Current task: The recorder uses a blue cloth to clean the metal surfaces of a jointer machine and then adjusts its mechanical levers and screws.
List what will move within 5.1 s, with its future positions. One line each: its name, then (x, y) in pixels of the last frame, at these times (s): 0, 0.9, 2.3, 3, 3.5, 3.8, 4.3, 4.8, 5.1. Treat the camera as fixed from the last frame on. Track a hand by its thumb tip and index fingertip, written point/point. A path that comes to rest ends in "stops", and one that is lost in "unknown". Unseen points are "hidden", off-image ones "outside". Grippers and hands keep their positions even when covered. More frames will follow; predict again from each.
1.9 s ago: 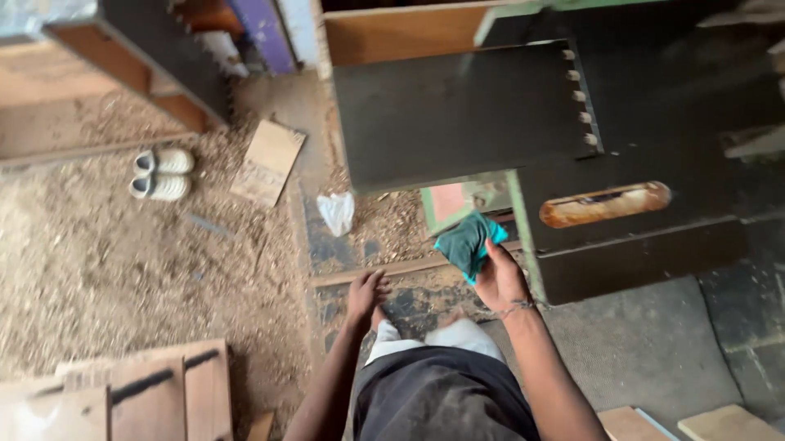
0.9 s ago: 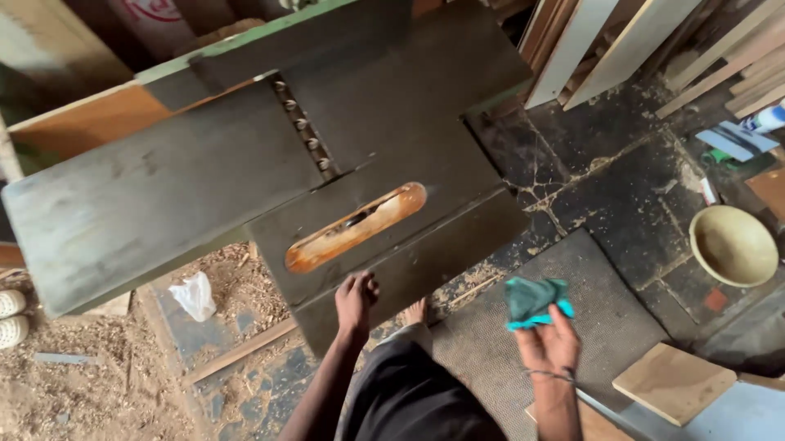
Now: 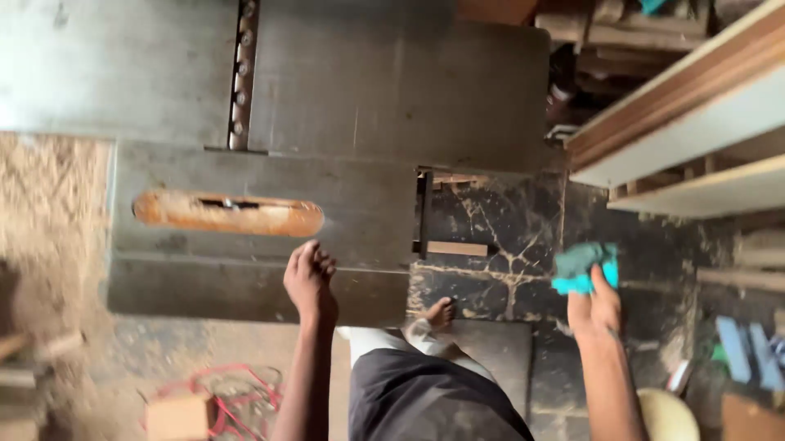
blue cloth: (584, 267) outside outside outside outside outside outside outside outside
green jointer fence with steel rod: (246, 11) (246, 11) outside (286, 34) (281, 54) (265, 52) (265, 51) (269, 58) (269, 61)
left hand: (309, 245)/(314, 243) outside/(360, 12) outside (363, 19)/(348, 16) outside outside outside outside outside
right hand: (598, 265)/(593, 252) outside outside outside outside (321, 1)/(303, 0) outside outside outside

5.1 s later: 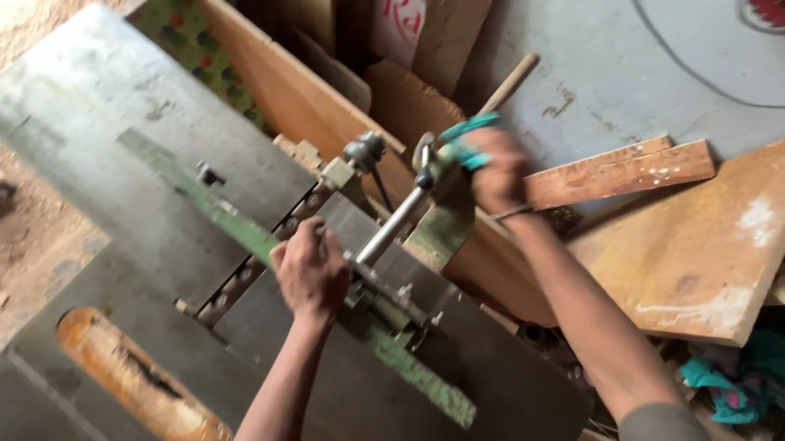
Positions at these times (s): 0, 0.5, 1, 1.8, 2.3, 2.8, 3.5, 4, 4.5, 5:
blue cloth: (467, 138) (522, 44) (497, 90) (448, 139) (562, 48) (466, 141) (472, 119) (542, 236) (492, 365) (551, 252)
green jointer fence with steel rod: (294, 272) (288, 252) (283, 258) (281, 264) (287, 268) (282, 271) (289, 275) (279, 269) (278, 261) (349, 191)
left hand: (329, 230)/(321, 220) (329, 233)/(323, 226) (323, 238)/(317, 231) (321, 242)/(315, 237) (325, 246)/(317, 240) (321, 242)/(313, 238) (326, 241)/(316, 238) (323, 231)/(315, 230) (325, 246)/(328, 246) (395, 158)/(391, 151)
right hand: (490, 157)/(479, 142) (522, 48)/(513, 60) (515, 101)/(493, 90) (464, 148)/(452, 126) (563, 62)/(555, 43) (519, 117)/(461, 119) (482, 134)/(473, 124) (563, 233)/(557, 222) (517, 373)/(523, 362) (572, 245)/(571, 236)

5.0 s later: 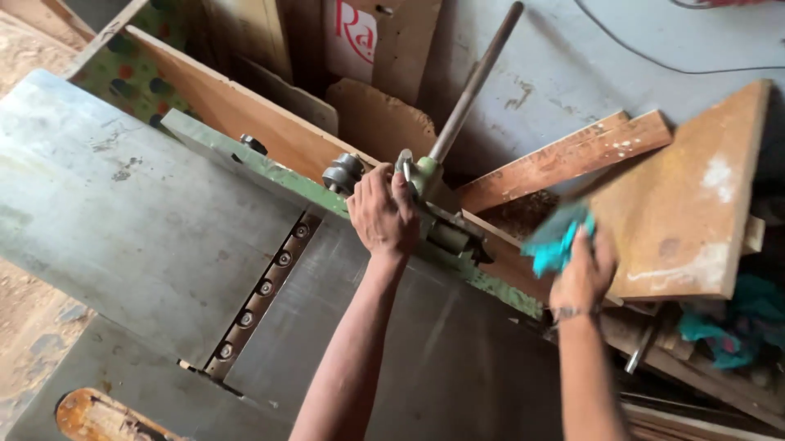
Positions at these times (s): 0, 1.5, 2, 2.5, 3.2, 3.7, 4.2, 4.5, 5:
blue cloth: (558, 238) (446, 121) (443, 120) outside (463, 91) (447, 118) (526, 230) (520, 257) (473, 349)
green jointer fence with steel rod: (358, 213) (366, 205) (365, 212) (367, 199) (367, 207) (360, 211) (373, 198) (347, 230) (266, 370)
left hand: (399, 173)/(392, 166) (398, 166)/(396, 177) (399, 173)/(397, 184) (399, 169)/(397, 182) (398, 168)/(396, 182) (391, 169)/(387, 189) (441, 193)/(415, 206) (423, 222)/(404, 230) (338, 363)/(311, 378)
right hand: (576, 228)/(575, 219) (511, 103)/(457, 103) (432, 152)/(424, 154) (496, 12)/(495, 19) (471, 110)/(464, 102) (465, 129)/(465, 116) (546, 230)/(544, 216) (533, 256)/(530, 242) (487, 356)/(487, 337)

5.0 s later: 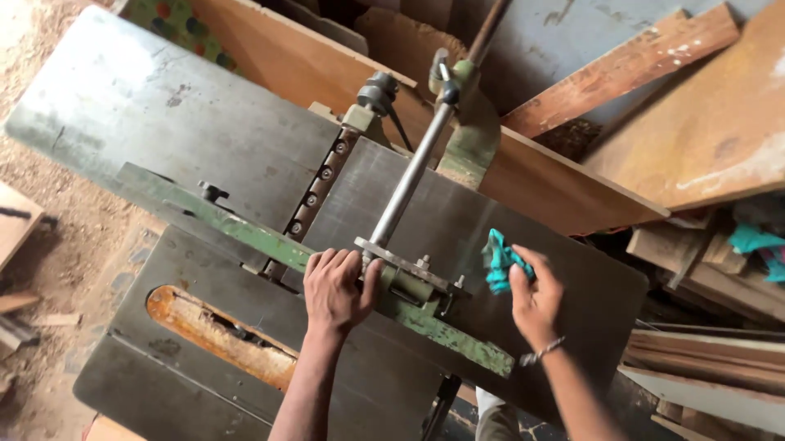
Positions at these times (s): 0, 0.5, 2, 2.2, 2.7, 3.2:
blue cloth: (502, 261) (368, 172) (509, 311) (550, 233) (567, 175) (559, 177)
green jointer fence with steel rod: (316, 266) (312, 270) (319, 252) (356, 185) (387, 135) (383, 139)
left hand: (379, 260)/(355, 275) (360, 238)/(351, 261) (368, 231)/(366, 252) (409, 159)/(407, 181) (442, 101)/(440, 127) (320, 53)/(279, 45)
right hand: (515, 266)/(516, 249) (370, 207)/(360, 177) (521, 318)/(522, 298) (564, 239)/(567, 223) (584, 171)/(581, 163) (576, 172)/(573, 166)

